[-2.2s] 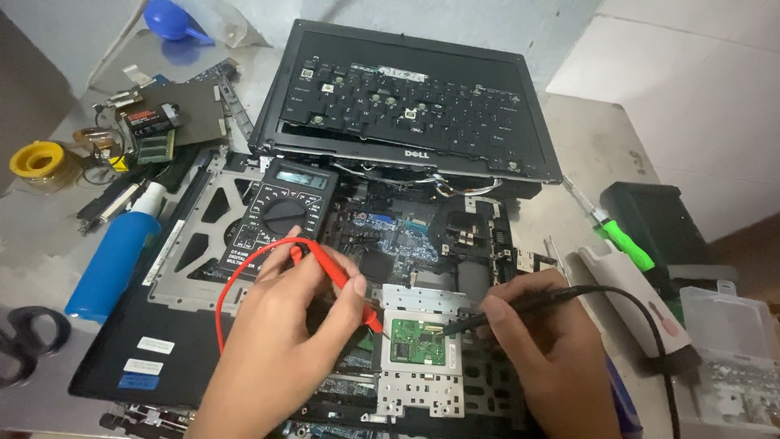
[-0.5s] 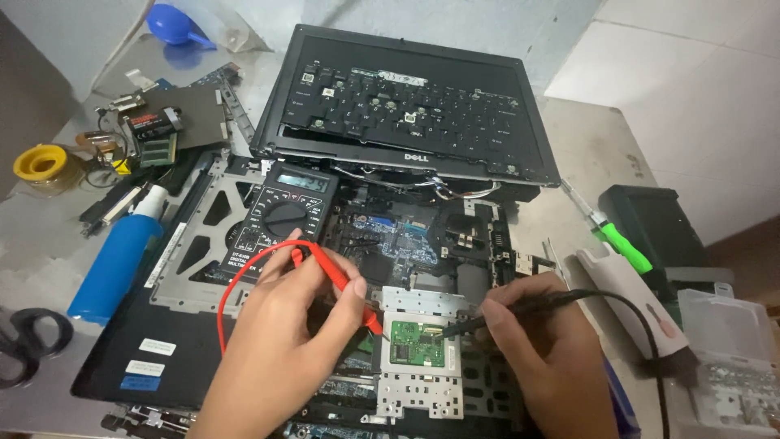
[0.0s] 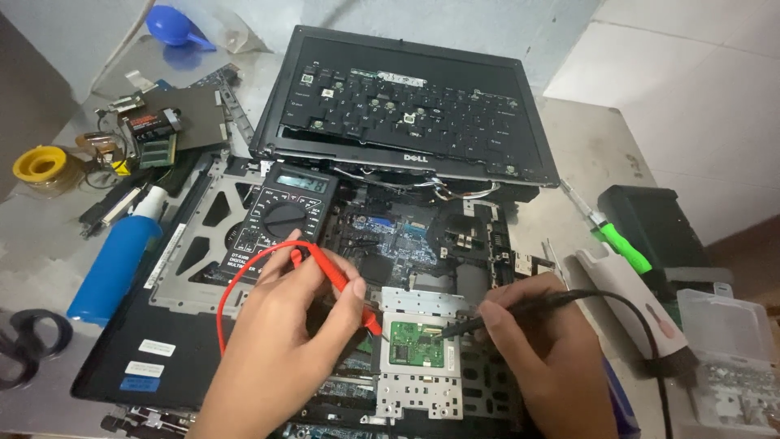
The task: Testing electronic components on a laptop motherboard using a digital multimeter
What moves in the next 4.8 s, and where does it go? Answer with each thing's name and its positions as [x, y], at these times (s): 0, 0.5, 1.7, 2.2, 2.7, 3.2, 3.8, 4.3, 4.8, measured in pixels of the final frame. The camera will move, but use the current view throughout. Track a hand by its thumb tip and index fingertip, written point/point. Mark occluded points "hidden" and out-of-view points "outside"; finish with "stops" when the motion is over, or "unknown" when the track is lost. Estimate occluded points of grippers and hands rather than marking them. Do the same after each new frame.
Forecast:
left hand: [357, 285]/[349, 308] [356, 285]/[350, 304] [356, 286]/[350, 307] [354, 288]/[348, 304] [357, 287]/[349, 309] [360, 285]/[346, 313] [360, 285]/[336, 318] [358, 289]/[351, 300] [366, 291]/[329, 282]
right hand: [485, 308]/[491, 307] [483, 310]/[492, 306] [484, 310]/[490, 306] [489, 308]/[495, 307] [487, 311]/[494, 308] [485, 312]/[497, 311] [486, 313]/[495, 312] [485, 312]/[495, 307] [480, 315]/[503, 294]

